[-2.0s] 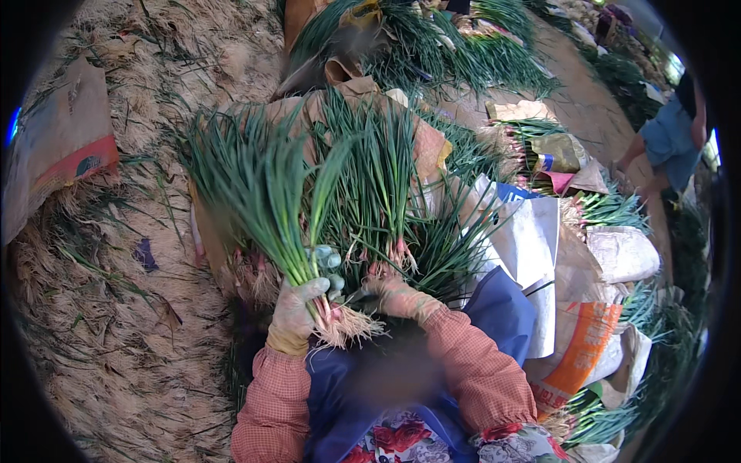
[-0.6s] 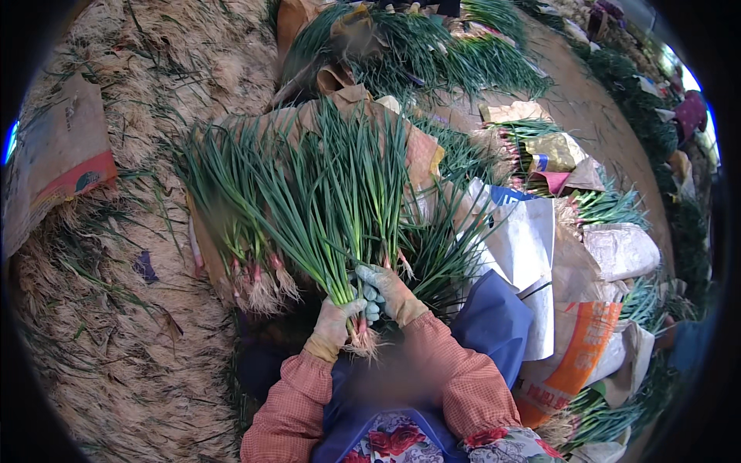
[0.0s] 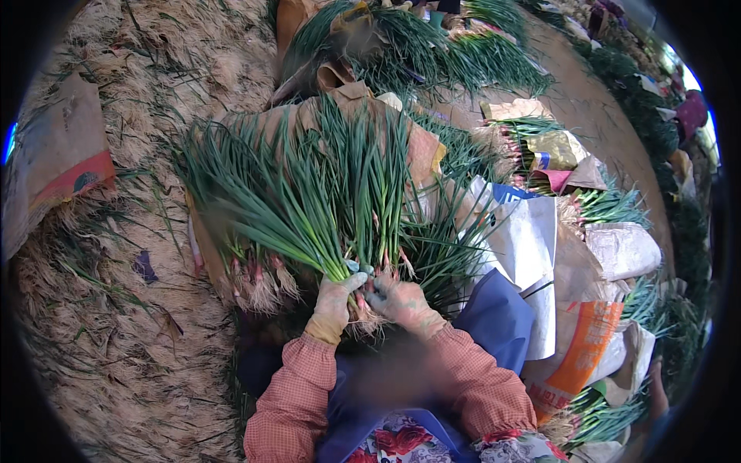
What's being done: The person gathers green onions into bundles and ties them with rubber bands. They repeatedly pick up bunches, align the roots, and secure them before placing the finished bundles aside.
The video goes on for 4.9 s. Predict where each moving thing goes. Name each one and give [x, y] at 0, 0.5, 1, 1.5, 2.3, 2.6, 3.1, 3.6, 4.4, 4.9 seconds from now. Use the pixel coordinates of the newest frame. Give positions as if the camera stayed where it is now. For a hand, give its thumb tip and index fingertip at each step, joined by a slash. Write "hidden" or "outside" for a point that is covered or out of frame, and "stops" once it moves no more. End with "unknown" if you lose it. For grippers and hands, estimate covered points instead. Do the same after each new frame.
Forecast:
bunch of green onions: [313, 243] [312, 251] [313, 254] [291, 247] [316, 235] [317, 252] [289, 250] [316, 251] [323, 259] [331, 264]
left hand: [362, 276]/[358, 269] [347, 278]/[354, 279] [350, 287]/[356, 286] [331, 285]/[328, 261] [359, 279]/[362, 277] [342, 296]/[352, 292] [336, 275]/[335, 260] [359, 283]/[363, 271] [368, 297]/[369, 287] [375, 312]/[375, 302]
right hand: [369, 296]/[376, 287] [406, 245]/[390, 241] [426, 249]/[410, 243] [391, 317]/[383, 312] [378, 303]/[374, 297] [359, 264]/[361, 268] [405, 278]/[408, 274] [399, 268]/[410, 265] [368, 270]/[362, 272] [388, 242]/[369, 238]

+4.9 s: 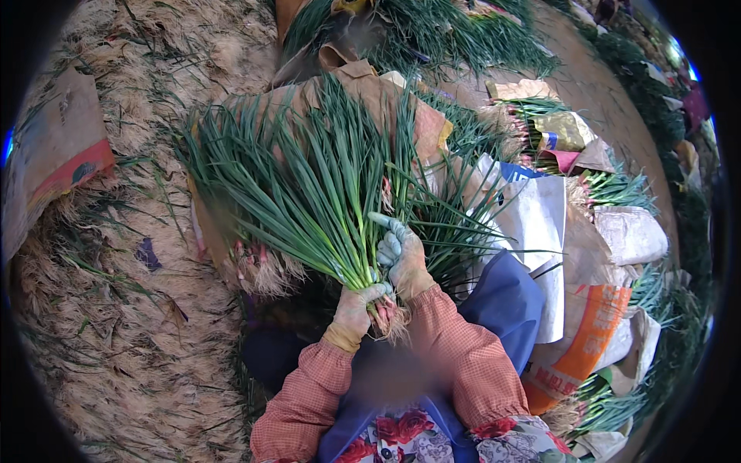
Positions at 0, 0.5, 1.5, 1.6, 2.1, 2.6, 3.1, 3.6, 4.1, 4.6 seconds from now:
bunch of green onions: [336, 243] [323, 242] [324, 239] [307, 239] [331, 233] [331, 235] [332, 236] [323, 232] [327, 231] [331, 228]
left hand: [382, 292]/[381, 282] [357, 282]/[369, 262] [373, 274]/[372, 264] [364, 277]/[364, 266] [380, 269]/[380, 257] [374, 268]/[378, 260] [367, 288]/[368, 273] [363, 283]/[369, 267] [366, 274]/[366, 258] [371, 276]/[371, 262]
right hand: [394, 220]/[375, 216] [405, 261]/[411, 253] [406, 222]/[386, 222] [439, 199]/[423, 196] [371, 254]/[385, 240] [390, 227]/[373, 226] [388, 272]/[386, 261] [374, 245]/[377, 246] [394, 236]/[381, 233] [384, 229]/[373, 228]

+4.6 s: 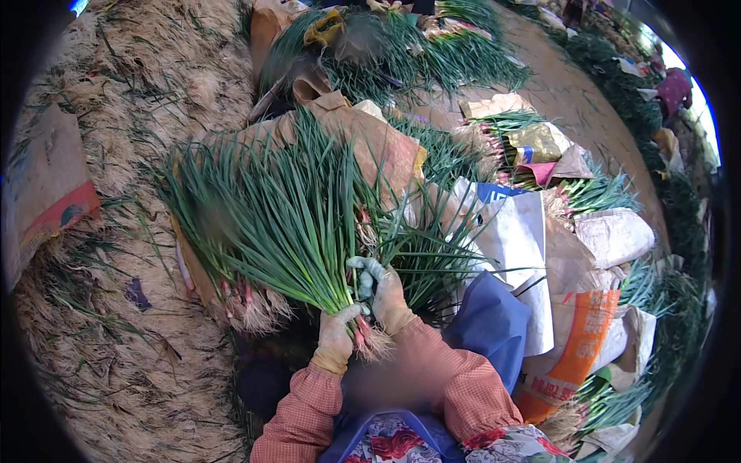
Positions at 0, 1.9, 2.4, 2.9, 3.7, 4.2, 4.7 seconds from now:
left hand: [357, 308]/[357, 294] [343, 318]/[345, 300] [342, 323]/[348, 314] [346, 321]/[349, 300] [357, 299]/[360, 294] [362, 301]/[364, 294] [340, 306]/[352, 306]
right hand: [366, 262]/[356, 261] [354, 283]/[356, 290] [342, 288]/[345, 288] [398, 221]/[398, 219] [355, 266]/[369, 249] [351, 264]/[357, 257] [363, 264]/[355, 269]

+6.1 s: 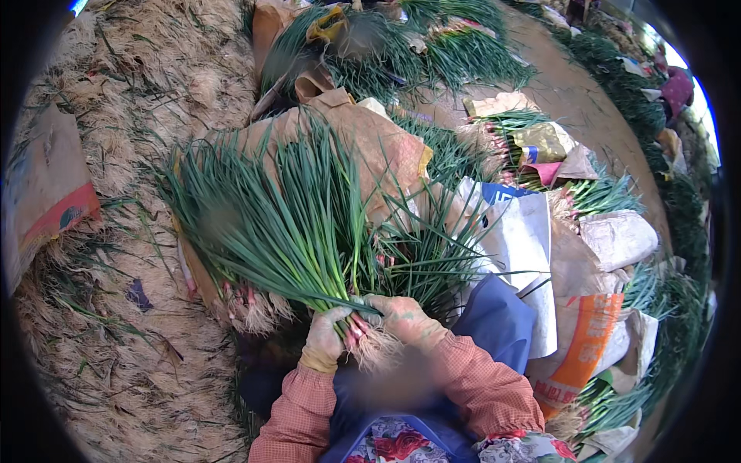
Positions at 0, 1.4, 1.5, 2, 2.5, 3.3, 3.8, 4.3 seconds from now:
bunch of green onions: [310, 264] [301, 269] [273, 268] [246, 251] [272, 262] [303, 268] [308, 271] [292, 267]
left hand: [345, 311]/[356, 300] [326, 321]/[338, 305] [306, 320]/[316, 302] [279, 297]/[284, 261] [309, 303]/[313, 283] [336, 312]/[345, 306] [345, 311]/[352, 305] [327, 315]/[337, 292]
right hand: [371, 304]/[372, 291] [377, 273]/[383, 268] [413, 249]/[412, 250] [376, 233]/[380, 226] [380, 273]/[378, 276] [368, 273]/[367, 274] [370, 269]/[373, 271] [387, 267]/[390, 266]

